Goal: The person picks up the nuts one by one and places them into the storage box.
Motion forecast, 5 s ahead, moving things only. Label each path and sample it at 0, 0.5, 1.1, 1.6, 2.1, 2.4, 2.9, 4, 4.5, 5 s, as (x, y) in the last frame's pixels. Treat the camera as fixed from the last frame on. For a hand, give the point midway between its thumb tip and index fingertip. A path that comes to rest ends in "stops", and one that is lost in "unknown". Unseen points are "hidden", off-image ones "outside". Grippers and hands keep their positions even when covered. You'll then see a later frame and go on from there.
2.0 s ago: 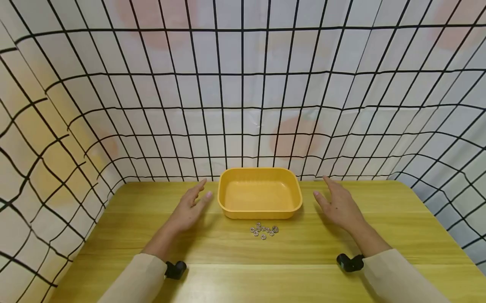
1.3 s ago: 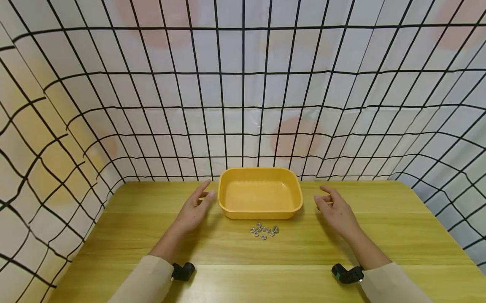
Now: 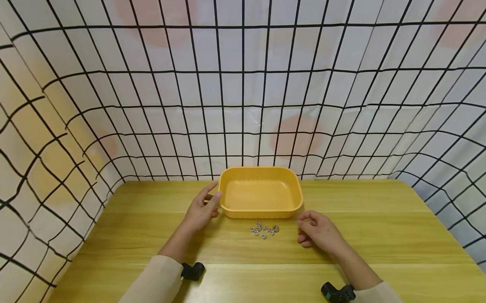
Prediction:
large silver nut: (276, 228) (276, 228) (276, 228) (277, 229) (275, 228) (276, 229) (276, 229) (276, 224) (279, 214) (276, 202)
right hand: (299, 221) (287, 226) (279, 228) (277, 229) (278, 230) (278, 231) (278, 231) (279, 226) (281, 217) (279, 206)

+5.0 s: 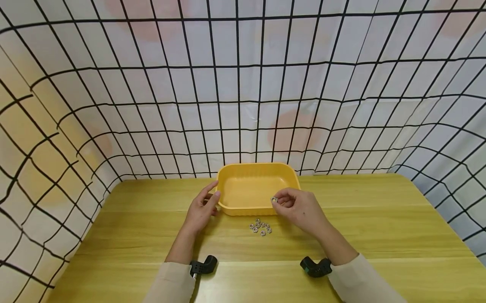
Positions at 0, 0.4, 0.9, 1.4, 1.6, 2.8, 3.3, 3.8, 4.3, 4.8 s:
large silver nut: (274, 199) (272, 192) (266, 184) (261, 181) (258, 180) (248, 185) stops
right hand: (277, 203) (274, 195) (269, 187) (263, 183) (261, 181) (258, 179) (259, 176) (260, 174) (265, 188) (271, 198)

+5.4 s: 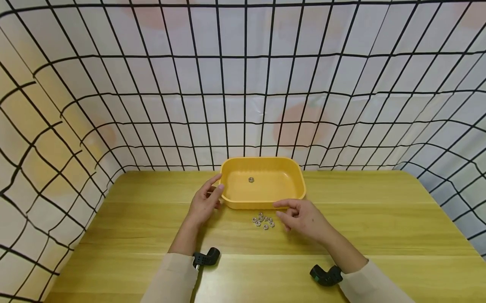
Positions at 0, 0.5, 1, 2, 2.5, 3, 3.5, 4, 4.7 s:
small silver nut: (273, 225) (273, 225) (273, 225) (273, 223) (273, 223) (276, 219) (282, 204) (283, 193) (277, 184)
right hand: (277, 211) (277, 224) (276, 225) (275, 227) (275, 226) (278, 222) (285, 207) (286, 195) (280, 186)

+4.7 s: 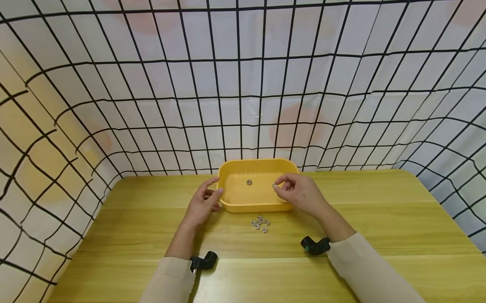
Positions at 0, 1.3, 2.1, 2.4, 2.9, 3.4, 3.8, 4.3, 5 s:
small silver nut: (275, 186) (260, 178) hidden hidden hidden hidden (270, 174) stops
right hand: (278, 188) (264, 180) (264, 179) (265, 177) (267, 171) (271, 169) (274, 175) (273, 196) (274, 225)

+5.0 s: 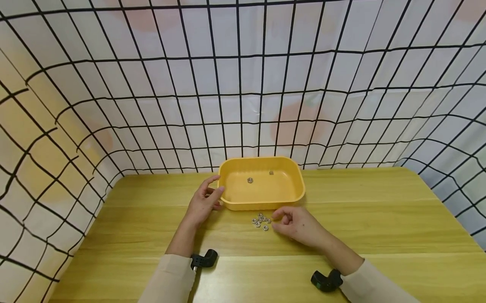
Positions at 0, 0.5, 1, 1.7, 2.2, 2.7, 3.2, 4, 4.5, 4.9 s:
small silver nut: (269, 221) (269, 221) (268, 221) (267, 223) (267, 225) (269, 220) (272, 210) (276, 192) (272, 186) (266, 183)
right hand: (275, 223) (273, 223) (270, 224) (269, 227) (269, 227) (270, 223) (274, 212) (277, 194) (274, 188) (269, 184)

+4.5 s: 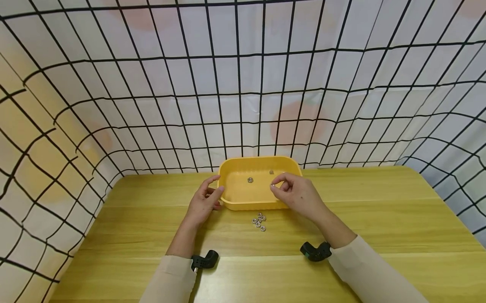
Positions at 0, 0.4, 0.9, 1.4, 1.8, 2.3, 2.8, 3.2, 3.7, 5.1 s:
small silver nut: (273, 186) (267, 183) (264, 179) (260, 175) stops
right hand: (274, 187) (269, 184) (266, 180) (263, 177) (262, 175) (263, 175) (262, 173) (263, 167) (264, 172) (271, 222)

